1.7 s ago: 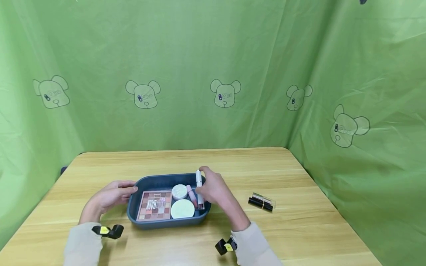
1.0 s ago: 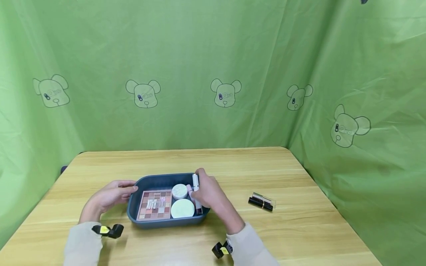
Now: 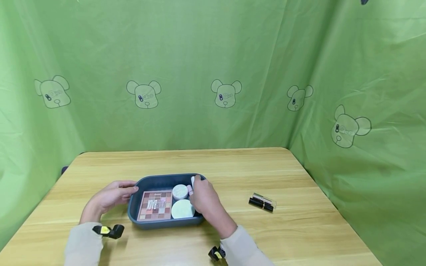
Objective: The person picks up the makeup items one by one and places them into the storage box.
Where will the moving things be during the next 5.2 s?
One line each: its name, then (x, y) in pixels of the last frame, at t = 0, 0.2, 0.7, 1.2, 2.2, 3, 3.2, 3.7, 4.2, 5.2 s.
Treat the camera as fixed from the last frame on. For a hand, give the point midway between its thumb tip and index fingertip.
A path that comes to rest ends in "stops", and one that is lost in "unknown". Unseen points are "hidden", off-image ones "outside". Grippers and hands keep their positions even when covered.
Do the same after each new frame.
right hand: (205, 185) (204, 186) (203, 191) (204, 193) (203, 194) (203, 197) (203, 195) (203, 194) (203, 194) (201, 184)

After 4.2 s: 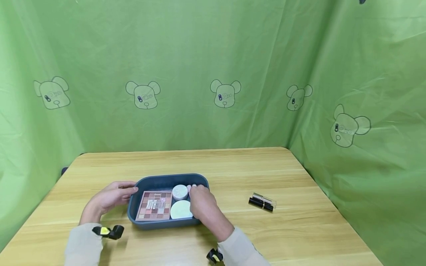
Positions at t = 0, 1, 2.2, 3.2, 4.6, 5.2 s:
white makeup tube with dark end: (194, 186) (194, 188) (199, 199) stops
right hand: (203, 194) (201, 184) (215, 170) (234, 169) (265, 184) (269, 194)

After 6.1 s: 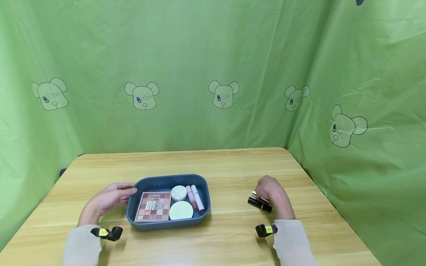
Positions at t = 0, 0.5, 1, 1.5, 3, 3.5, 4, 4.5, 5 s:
shiny gold lipstick: (262, 197) (261, 196) (261, 194) (260, 194) (255, 181) (248, 178) (241, 180) (235, 180) (225, 182)
right hand: (268, 194) (268, 191) (271, 193) (270, 194) (264, 182) (258, 179) (252, 179) (244, 180) (236, 181)

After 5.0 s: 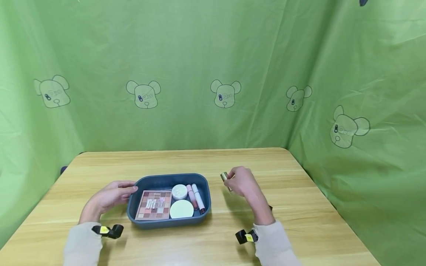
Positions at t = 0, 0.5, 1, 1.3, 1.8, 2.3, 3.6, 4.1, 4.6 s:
shiny gold lipstick: (226, 182) (217, 182) (210, 184) (206, 186) (201, 188) (195, 196) (184, 207) (183, 211) (183, 211)
right hand: (237, 181) (227, 182) (219, 183) (216, 183) (210, 187) (203, 193) (197, 206) (196, 209) (195, 211)

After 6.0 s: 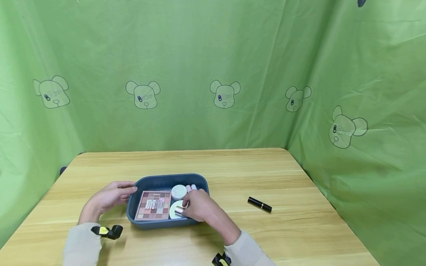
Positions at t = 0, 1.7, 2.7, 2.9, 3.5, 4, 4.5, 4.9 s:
right hand: (193, 210) (205, 189) (222, 180) (226, 180) (236, 179) (245, 181) (251, 186) (255, 191)

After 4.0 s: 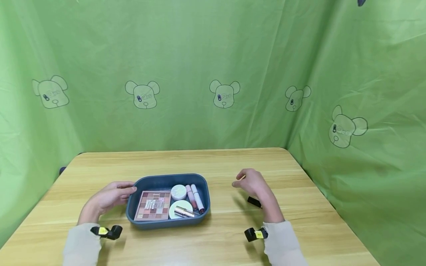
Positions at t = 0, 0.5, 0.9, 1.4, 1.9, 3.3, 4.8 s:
black lipstick: (256, 202) (256, 202) (256, 202) (259, 204) (260, 205) (256, 200) (252, 194)
right hand: (245, 181) (251, 186) (255, 191) (259, 197) (260, 198) (262, 196) (259, 190)

